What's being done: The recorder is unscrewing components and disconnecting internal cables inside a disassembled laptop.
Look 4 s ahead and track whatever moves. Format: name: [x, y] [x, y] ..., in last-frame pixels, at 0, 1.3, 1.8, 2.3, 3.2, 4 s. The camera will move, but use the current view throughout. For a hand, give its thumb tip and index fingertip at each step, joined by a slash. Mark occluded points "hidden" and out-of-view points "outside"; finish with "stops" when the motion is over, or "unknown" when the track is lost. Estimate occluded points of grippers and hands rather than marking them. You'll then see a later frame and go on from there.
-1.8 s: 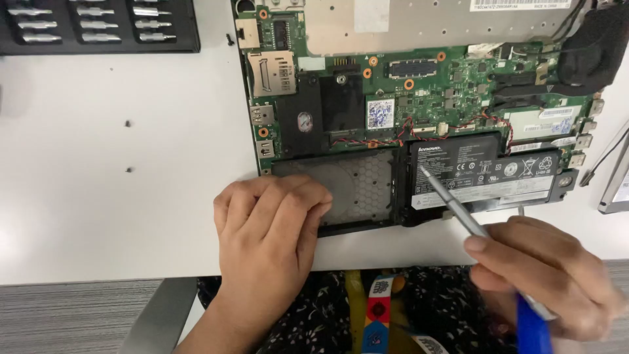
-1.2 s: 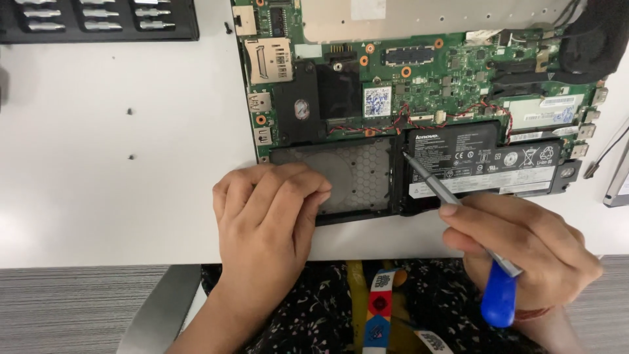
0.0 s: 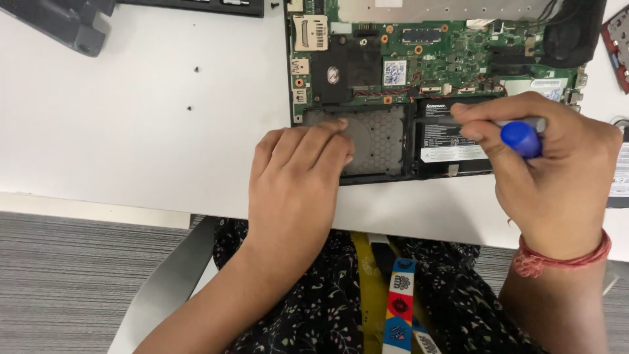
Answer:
silver precision screwdriver: [482, 122] [559, 293] [560, 298] [551, 263] [524, 156] [528, 205]
blue-handled screwdriver: [519, 138] [558, 260] [566, 263] [573, 248] [597, 196] [599, 230]
left hand: [343, 158]/[344, 152] [466, 244]/[467, 230] [463, 241]/[465, 225] [378, 200]/[372, 160] [375, 201]/[362, 163] [378, 197]/[363, 160]
right hand: [472, 115]/[475, 108] [535, 146]/[535, 145] [543, 158]/[540, 158] unknown

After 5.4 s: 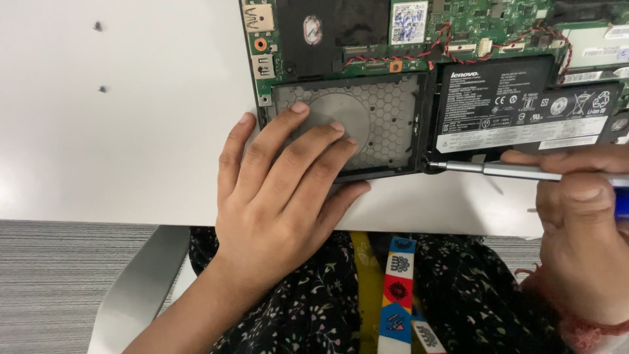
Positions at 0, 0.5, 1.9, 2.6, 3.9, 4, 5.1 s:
silver precision screwdriver: [536, 173] [534, 164] [534, 156] [536, 177] [519, 198] [521, 195] [502, 137]
blue-handled screwdriver: [620, 203] [621, 190] [625, 192] [618, 221] [564, 263] [563, 260] [595, 178]
left hand: [367, 186]/[346, 145] [369, 187]/[351, 149] [393, 184]/[410, 168] [391, 184]/[403, 168] [428, 174]/[443, 151] [451, 173]/[456, 159] [458, 154]/[450, 120]
right hand: [579, 167]/[557, 168] [578, 155]/[565, 164] [587, 146]/[561, 162] [564, 180]/[554, 178] [488, 188]/[508, 186] [487, 187]/[511, 197] [480, 139]/[498, 123]

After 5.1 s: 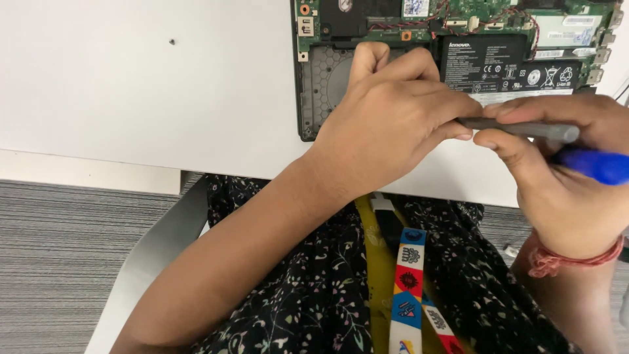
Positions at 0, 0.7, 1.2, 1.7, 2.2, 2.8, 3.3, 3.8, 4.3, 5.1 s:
silver precision screwdriver: [511, 127] [504, 115] [503, 119] [522, 128] [528, 135] [527, 138] [523, 142] [508, 140] [503, 140] [361, 25]
blue-handled screwdriver: [585, 162] [591, 143] [579, 148] [594, 157] [602, 170] [594, 177] [591, 181] [568, 190] [529, 175] [553, 164]
left hand: [474, 138]/[469, 110] [460, 119]/[487, 87] [464, 129]/[476, 112] [433, 72]/[472, 69] [448, 86]/[474, 76] [444, 78]/[472, 71] [443, 79]/[471, 72] [445, 105]/[469, 91] [450, 130]/[459, 112] [398, 71]/[422, 71]
right hand: [491, 129]/[507, 117] [506, 112]/[522, 107] [491, 126]/[514, 114] [527, 137]/[530, 148] [542, 147]/[546, 158] [528, 144]/[542, 146] [519, 148]/[542, 147] [494, 150]/[529, 138] [475, 126]/[505, 146] [599, 187]/[584, 168]

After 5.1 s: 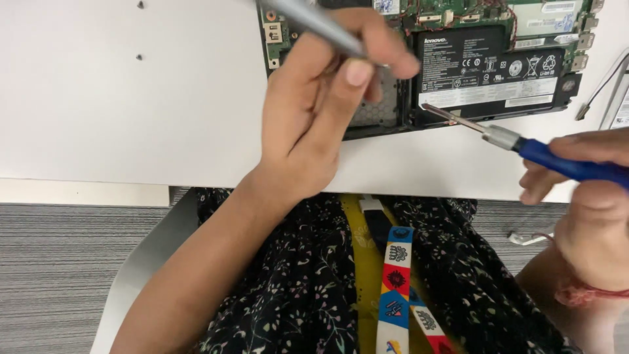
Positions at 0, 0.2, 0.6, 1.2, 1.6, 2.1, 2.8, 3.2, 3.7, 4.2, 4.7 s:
silver precision screwdriver: [319, 25] [165, 59] [155, 58] [111, 57] [100, 67] [86, 48] [173, 58] [170, 28] [119, 61] stops
blue-handled screwdriver: [541, 154] [540, 175] [545, 173] [538, 180] [532, 183] [541, 165] [527, 143] [518, 125] [497, 119] [524, 140] [474, 131]
left hand: [360, 70]/[387, 67] [260, 92]/[278, 88] [190, 114]/[185, 99] [156, 111]/[156, 99] [146, 111]/[140, 99] [135, 104]/[131, 103] [182, 104]/[155, 103] [188, 76]/[166, 77] [368, 152]/[369, 116] [473, 144]/[504, 103] [459, 150]/[492, 113]
right hand: [588, 176]/[573, 156] [563, 192]/[548, 162] [559, 193]/[548, 170] [553, 198]/[543, 167] [542, 200]/[537, 168] [514, 149]/[505, 162] [536, 128]/[523, 145] [521, 135]/[507, 129] [530, 131]/[499, 127] [507, 123]/[518, 153] [478, 189]/[542, 209]

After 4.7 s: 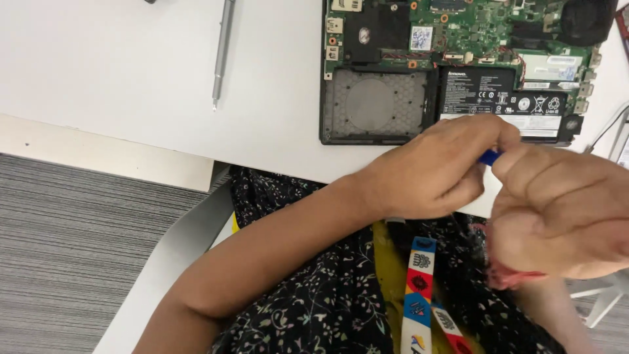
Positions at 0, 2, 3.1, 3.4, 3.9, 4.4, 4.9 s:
blue-handled screwdriver: [490, 157] [538, 159] [600, 183] [610, 187] outside outside [596, 159]
left hand: [476, 172]/[507, 145] [453, 131]/[469, 123] [433, 144]/[462, 115] [375, 148]/[384, 128] [308, 142]/[289, 152] [281, 156]/[270, 138] [275, 159]/[259, 145]
right hand: [491, 204]/[540, 229] [551, 194]/[544, 180] unknown

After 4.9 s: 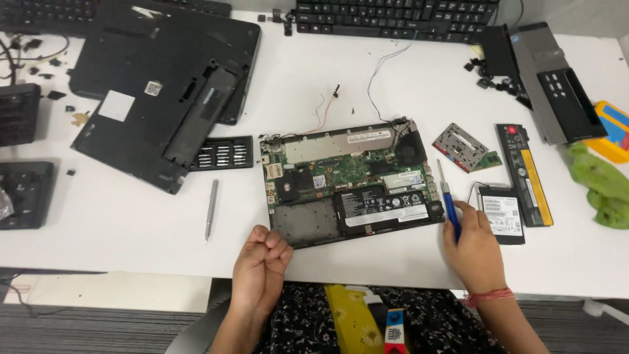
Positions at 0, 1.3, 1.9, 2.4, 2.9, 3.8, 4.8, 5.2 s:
blue-handled screwdriver: [448, 202] [467, 205] stops
hard drive with cable: [501, 213] [512, 228] [533, 228] [552, 249] [542, 263] [528, 263] [521, 206] outside
opened laptop chassis with motherboard: [347, 178] [347, 178] [347, 178] [347, 178] [347, 178] [343, 165] [336, 168] [327, 163]
left hand: [274, 246]/[262, 238] [261, 230]/[249, 225] [323, 219]/[321, 216] [448, 196]/[453, 186] [451, 154]/[476, 172] [268, 229]/[270, 217] [327, 261]/[317, 250] [332, 264]/[321, 252]
right hand: [447, 220]/[457, 202] [488, 242]/[529, 224] [522, 234]/[532, 221] [552, 253]/[540, 247] [545, 269]/[541, 253] [544, 252]/[533, 251] [522, 193]/[497, 201] outside

